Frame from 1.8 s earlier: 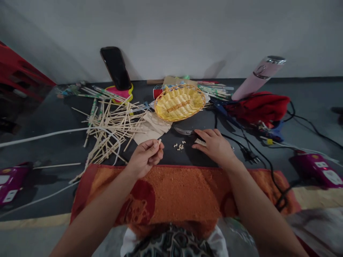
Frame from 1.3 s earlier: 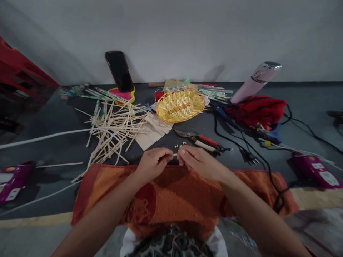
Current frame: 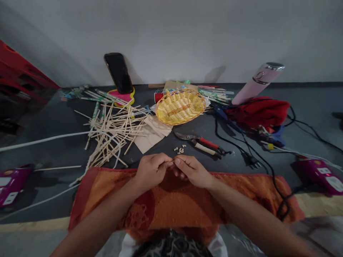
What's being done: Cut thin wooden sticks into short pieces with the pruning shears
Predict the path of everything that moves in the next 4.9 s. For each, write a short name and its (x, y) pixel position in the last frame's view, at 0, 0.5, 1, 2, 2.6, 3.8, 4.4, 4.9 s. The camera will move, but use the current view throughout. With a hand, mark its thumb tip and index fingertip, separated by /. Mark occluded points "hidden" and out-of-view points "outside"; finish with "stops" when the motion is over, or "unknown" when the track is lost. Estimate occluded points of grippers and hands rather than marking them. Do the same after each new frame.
thin wooden stick: (173, 161) (168, 153) (169, 153) (174, 161) (170, 152) (173, 158) (174, 159) (175, 161)
left hand: (169, 161)/(172, 164) (166, 156)/(168, 155) (167, 155)/(171, 154) (172, 161)/(173, 162) (168, 157)/(172, 153) (173, 159)/(174, 159) (173, 161)/(174, 161) (173, 163)/(175, 163)
right hand: (176, 160)/(175, 171) (184, 151)/(179, 152) (184, 152)/(178, 149) (179, 160)/(176, 162) (194, 143)/(187, 140) (178, 159)/(175, 160) (180, 159)/(175, 157) (180, 160)/(177, 161)

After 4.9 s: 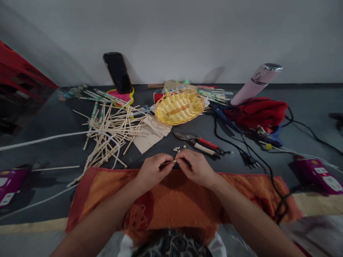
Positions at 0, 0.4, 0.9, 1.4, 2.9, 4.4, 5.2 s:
thin wooden stick: (174, 161) (173, 158) (173, 160) (173, 159) (173, 160) (173, 160) (168, 154)
left hand: (172, 163)/(174, 163) (173, 160)/(174, 162) (173, 161)/(175, 163) (172, 161)/(175, 160) (171, 162)/(171, 162) (170, 162)/(171, 162) (167, 157)/(168, 157)
right hand: (180, 160)/(176, 161) (177, 161)/(174, 159) (178, 160)/(174, 157) (177, 160)/(173, 159) (177, 160)/(174, 159) (178, 160)/(173, 160) (182, 153)/(179, 151)

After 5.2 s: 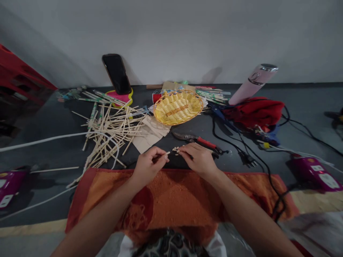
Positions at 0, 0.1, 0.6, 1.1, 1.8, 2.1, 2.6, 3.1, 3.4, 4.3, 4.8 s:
pruning shears with red and white handles: (197, 141) (197, 141) (197, 141) (197, 141) (197, 141) (197, 141) (197, 141) (195, 140) (197, 135) (185, 143) (179, 146)
thin wooden stick: (167, 153) (167, 153) (168, 154) (169, 156) (170, 156) (170, 156) (169, 156) (165, 150) (164, 149) (155, 143) (157, 145)
yellow woven basket: (178, 108) (178, 108) (178, 108) (178, 108) (187, 86) (185, 84) (184, 87) stops
left hand: (166, 156)/(167, 157) (166, 156)/(166, 157) (167, 156)/(167, 157) (168, 158)/(168, 159) (168, 158)/(169, 159) (168, 158)/(169, 159) (168, 158)/(169, 160) (165, 152)/(165, 154) (163, 150)/(164, 153) (156, 145)/(158, 145) (157, 147)/(160, 146)
right hand: (181, 153)/(177, 151) (182, 152)/(178, 151) (183, 150)/(179, 149) (189, 139)/(183, 132) (201, 105)/(200, 104) (197, 98)/(196, 98) (196, 108)/(194, 102) (196, 147)/(200, 146) (200, 139)/(203, 144) (195, 154)/(186, 149) (190, 157)/(182, 150)

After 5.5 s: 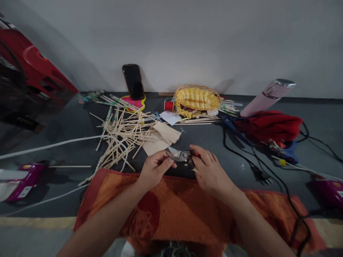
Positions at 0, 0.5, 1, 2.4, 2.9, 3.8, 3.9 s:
right hand: (198, 168)/(190, 160) (197, 169)/(189, 149) stops

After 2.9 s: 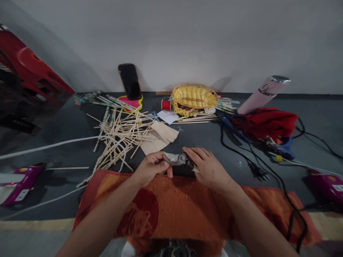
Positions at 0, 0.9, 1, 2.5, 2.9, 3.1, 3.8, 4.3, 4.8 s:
pruning shears with red and white handles: (188, 160) (187, 158) (187, 160) (188, 160) (188, 160) (188, 160) (188, 160) (189, 160) (208, 142)
thin wooden stick: (163, 159) (164, 157) (164, 158) (164, 159) (165, 159) (165, 159) (165, 160) (165, 160) (171, 155)
right hand: (196, 165)/(184, 149) (196, 165)/(185, 149) (196, 166)/(185, 149) (196, 165)/(185, 150) (197, 165)/(185, 148) (196, 164)/(185, 149) (197, 165)/(185, 148) (195, 164)/(185, 149) (203, 151)/(208, 137)

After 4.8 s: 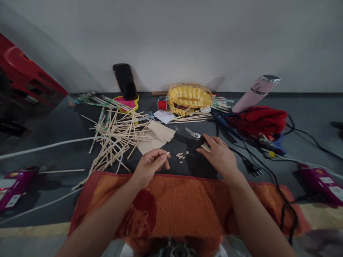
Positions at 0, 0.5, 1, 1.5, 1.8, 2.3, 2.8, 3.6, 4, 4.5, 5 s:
pruning shears with red and white handles: (204, 141) (207, 146) (207, 146) (207, 146) (207, 146) (207, 146) (206, 144) (211, 143) (188, 151) (184, 151) (183, 152)
thin wooden stick: (168, 154) (173, 161) (174, 166) (174, 166) (173, 167) (174, 162) (171, 157) (167, 150) (162, 147) (160, 149) (160, 150)
left hand: (167, 155)/(170, 157) (173, 162)/(174, 163) (173, 168)/(174, 169) (172, 168)/(173, 173) (171, 166)/(172, 171) (171, 163)/(174, 163) (170, 159)/(171, 160) (167, 154)/(169, 153) (162, 151)/(165, 151) (163, 152)/(165, 152) (165, 153)/(166, 156)
right hand: (200, 149)/(204, 135) (192, 153)/(188, 154) (179, 166)/(178, 170) (180, 167)/(178, 171) (182, 165)/(179, 169) (193, 151)/(189, 150) (203, 150)/(208, 148) (205, 148)/(204, 143) (195, 163)/(187, 155) (191, 164)/(183, 156) (191, 164)/(183, 157)

